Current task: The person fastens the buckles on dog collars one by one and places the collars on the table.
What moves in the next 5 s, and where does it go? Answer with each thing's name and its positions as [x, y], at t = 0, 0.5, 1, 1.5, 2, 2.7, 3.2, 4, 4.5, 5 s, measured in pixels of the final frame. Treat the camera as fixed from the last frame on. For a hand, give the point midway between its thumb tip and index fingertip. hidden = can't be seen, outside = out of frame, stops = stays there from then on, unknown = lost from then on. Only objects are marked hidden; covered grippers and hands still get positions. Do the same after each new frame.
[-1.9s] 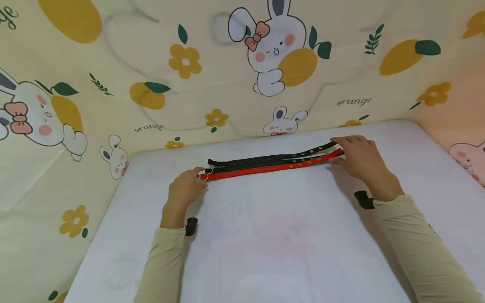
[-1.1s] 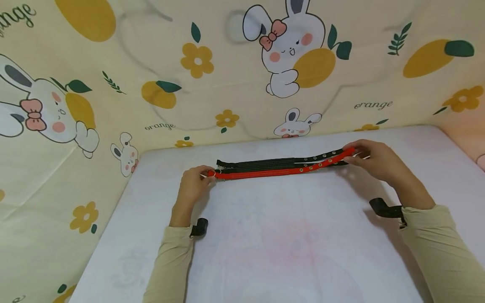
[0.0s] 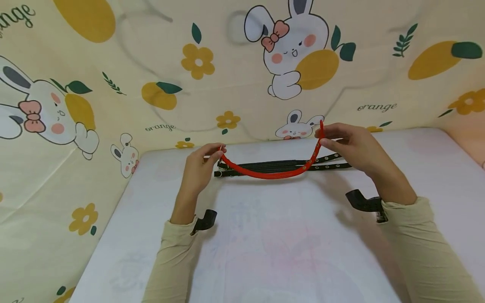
red dog collar: [276, 176] [276, 188] [279, 196] [277, 198] [277, 200] [278, 197] [276, 191] stops
left hand: [228, 149] [236, 147] [249, 151] [257, 155] [264, 161] [264, 162] [255, 155] [260, 161] stops
right hand: [323, 138] [309, 144] [291, 154] [280, 165] [277, 168] [274, 170] [283, 166] [282, 166] stops

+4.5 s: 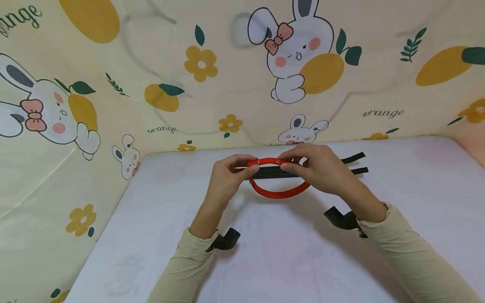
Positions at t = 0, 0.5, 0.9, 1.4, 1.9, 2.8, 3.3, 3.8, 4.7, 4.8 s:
red dog collar: [279, 195] [276, 193] [276, 195] [272, 206] [270, 199] [270, 196] [270, 193] [268, 190] [269, 199] [271, 198]
left hand: [263, 163] [264, 165] [267, 167] [267, 161] [262, 163] [272, 171] [270, 169] [271, 167] [264, 157] [262, 155]
right hand: [284, 166] [281, 169] [279, 171] [274, 171] [279, 166] [275, 161] [276, 164] stops

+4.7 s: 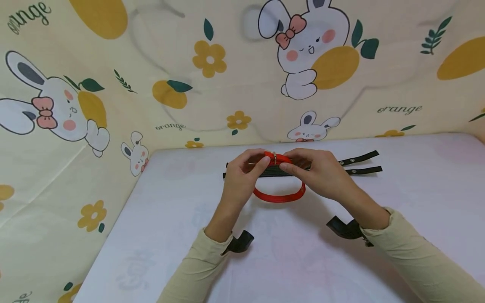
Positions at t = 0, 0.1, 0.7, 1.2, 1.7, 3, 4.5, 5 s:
red dog collar: [279, 199] [281, 197] [285, 188] [286, 191] [286, 193] [291, 194] [285, 198] [286, 197]
right hand: [284, 166] [284, 165] [287, 163] [285, 166] [288, 161] [290, 161] [294, 153] [293, 152]

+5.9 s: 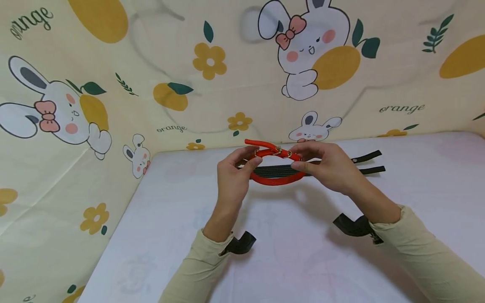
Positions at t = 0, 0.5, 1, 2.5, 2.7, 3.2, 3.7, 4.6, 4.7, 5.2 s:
red dog collar: [276, 182] [274, 185] [281, 187] [273, 190] [275, 186] [276, 189] [275, 190] [285, 194] [282, 190] [279, 186]
left hand: [265, 152] [274, 161] [284, 165] [280, 165] [281, 166] [281, 164] [274, 159] [268, 151] [264, 149] [259, 148]
right hand: [294, 160] [289, 159] [293, 154] [289, 170] [289, 170] [287, 166] [287, 166] [297, 146] [299, 147] [302, 159]

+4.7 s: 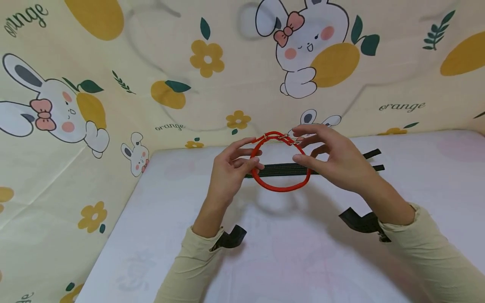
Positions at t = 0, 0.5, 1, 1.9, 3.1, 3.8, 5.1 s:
red dog collar: [280, 189] [276, 185] [268, 193] [243, 216] [241, 221] stops
left hand: [262, 148] [257, 147] [255, 168] [233, 194] [223, 163] [227, 174] [226, 163]
right hand: [297, 146] [300, 157] [289, 165] [260, 195] [332, 152] [384, 165] [358, 142]

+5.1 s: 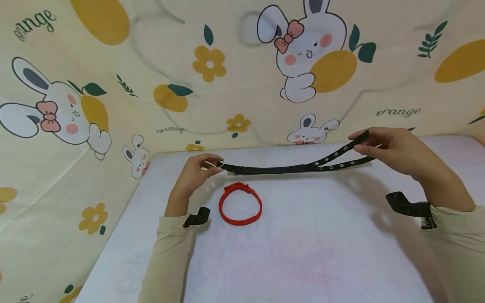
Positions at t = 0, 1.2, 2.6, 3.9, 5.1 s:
black dog collar: [290, 170] [302, 200] [293, 206] [292, 199] [292, 206]
left hand: [227, 165] [260, 159] [280, 172] [266, 157] [280, 169]
right hand: [356, 145] [328, 147] [290, 176] [298, 166] [292, 170]

